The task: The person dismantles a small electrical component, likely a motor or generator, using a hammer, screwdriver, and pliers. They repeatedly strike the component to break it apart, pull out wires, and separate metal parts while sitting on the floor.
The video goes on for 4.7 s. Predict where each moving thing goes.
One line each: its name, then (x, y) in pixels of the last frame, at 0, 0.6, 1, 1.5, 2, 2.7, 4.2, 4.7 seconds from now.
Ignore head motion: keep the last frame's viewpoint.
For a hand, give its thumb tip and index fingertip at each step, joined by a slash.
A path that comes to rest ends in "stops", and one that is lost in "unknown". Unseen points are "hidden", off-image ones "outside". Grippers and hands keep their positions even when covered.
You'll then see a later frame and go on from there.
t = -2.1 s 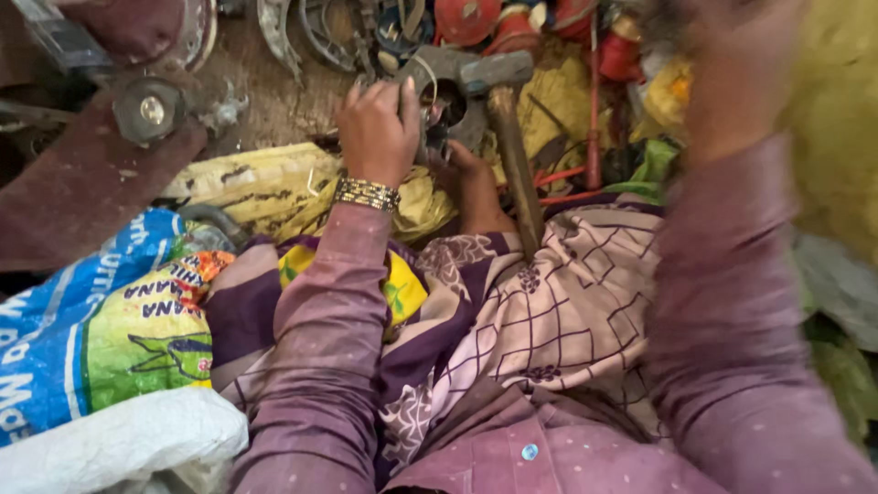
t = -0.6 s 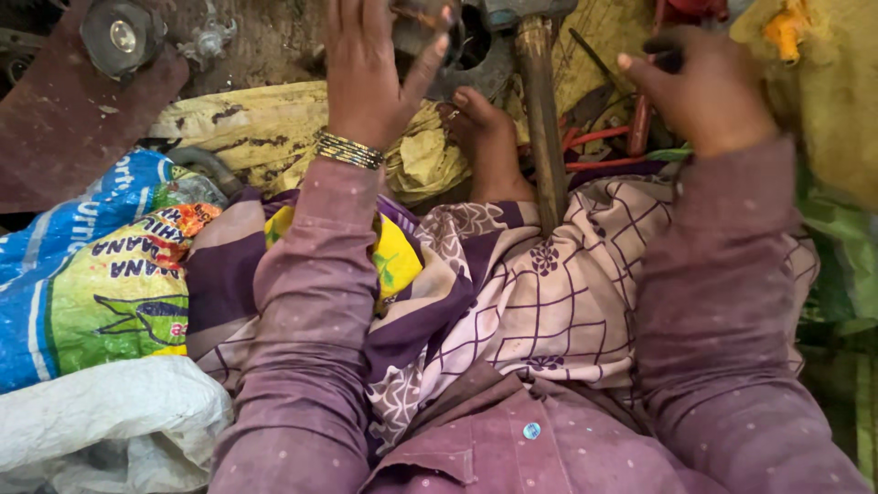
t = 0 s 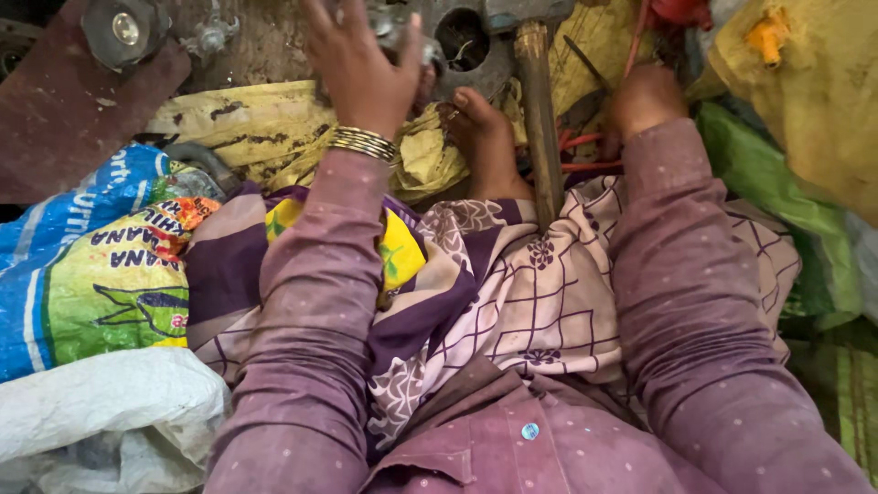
red long screwdriver: (632, 58) (488, 130) (498, 138) (506, 129) (497, 130) (492, 133) (516, 112) (585, 89)
small motor core with copper windings and wires: (416, 58) (402, 74) (397, 74) (403, 78) (405, 79) (407, 81) (396, 75) (396, 74)
left hand: (408, 20)/outside (385, 21)/(366, 28) (384, 19)/(366, 27) (388, 20)/(370, 26) (386, 25)/(366, 33) (388, 27)/(368, 39) (383, 25)/(362, 28) (379, 20)/(359, 23)
right hand: (623, 92)/(638, 83) (562, 172)/(564, 132) (546, 174)/(533, 145) (545, 170)/(538, 132) (544, 171)/(537, 133) (545, 171)/(533, 138) (560, 143)/(569, 109) (589, 139)/(594, 99)

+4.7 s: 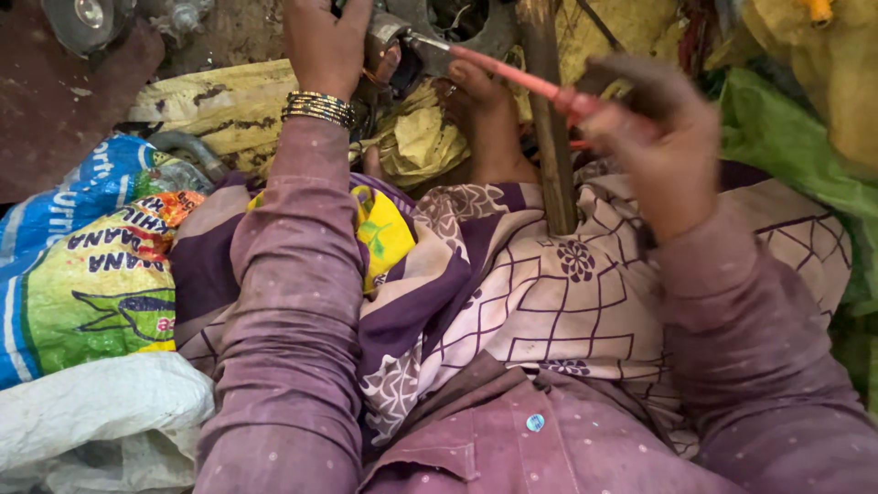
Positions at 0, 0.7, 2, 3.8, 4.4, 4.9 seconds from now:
red long screwdriver: (538, 85) (539, 84) (548, 90) (533, 88) (522, 94) (535, 91)
right hand: (596, 118)/(602, 71) (585, 116)/(590, 92) (595, 128)/(602, 95) (584, 118)/(595, 107) (562, 132)/(575, 93) (589, 115)/(592, 83)

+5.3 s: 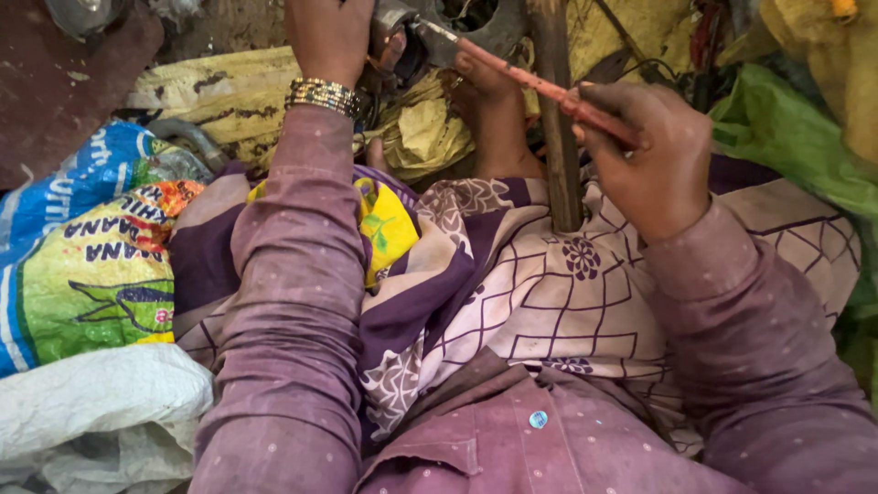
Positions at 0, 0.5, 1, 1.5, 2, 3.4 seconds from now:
right hand: (578, 126)/(590, 89) (564, 139)/(575, 90) (576, 140)/(584, 99) (574, 130)/(583, 95) (588, 119)/(599, 82) (582, 125)/(592, 81)

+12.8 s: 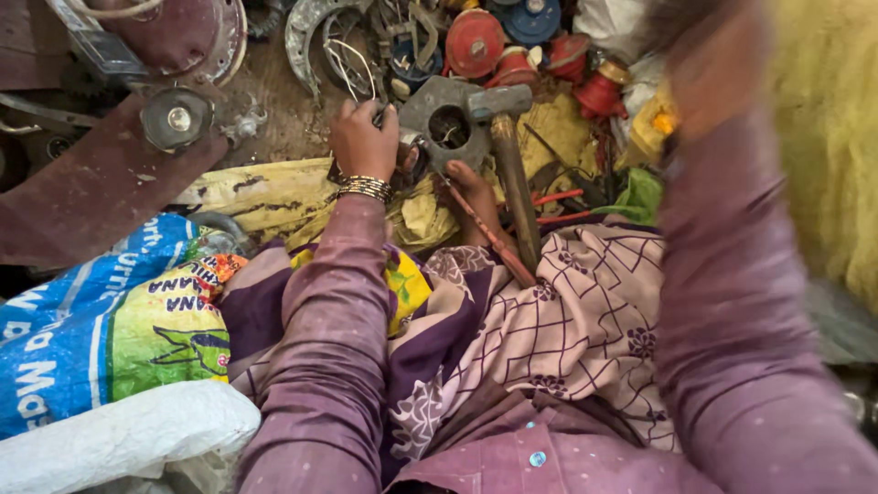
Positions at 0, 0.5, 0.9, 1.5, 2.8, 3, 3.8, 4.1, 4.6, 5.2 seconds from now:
silver metal motor bracket: hidden (387, 115) (379, 132) (366, 101) hidden hidden (347, 99) (535, 130) (536, 125) (524, 119)
left hand: (393, 107)/(379, 105) (400, 116)/(387, 105) (330, 92)/(296, 98) (395, 107)/(339, 86) unknown
right hand: outside (526, 137)/(524, 136) (513, 144)/(514, 143) (509, 144)/(510, 144) (506, 145)/(506, 143) (506, 146)/(508, 144) (512, 129)/(503, 125) (587, 96)/(523, 92) (583, 101)/(542, 86) (626, 101)/(550, 98)

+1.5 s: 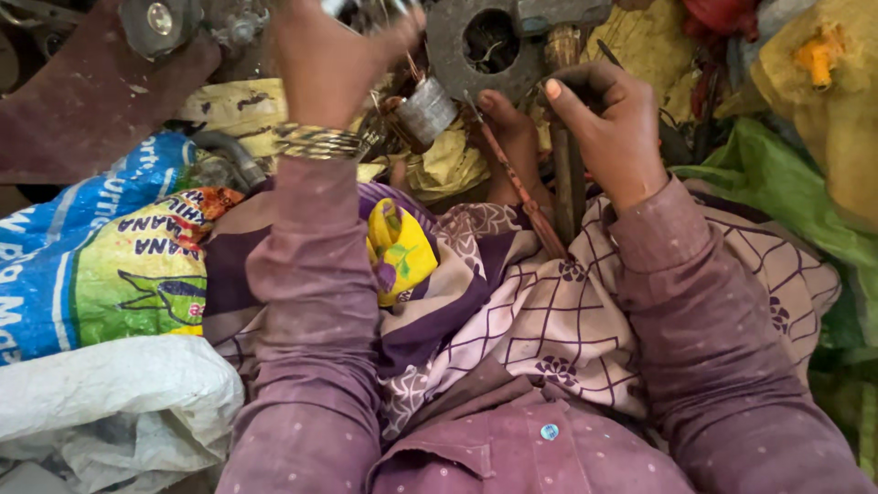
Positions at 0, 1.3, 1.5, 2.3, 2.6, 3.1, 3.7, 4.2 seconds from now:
silver metal motor bracket: (373, 14) hidden hidden (337, 15) (587, 79) (590, 70) (575, 61) (588, 63)
right hand: (551, 88)/(552, 87) (547, 88)/(548, 86) (546, 90)/(549, 87) (557, 72)/(546, 62) (669, 35)/(580, 19) (662, 40)/(609, 11) (724, 45)/(616, 30) (707, 49)/outside

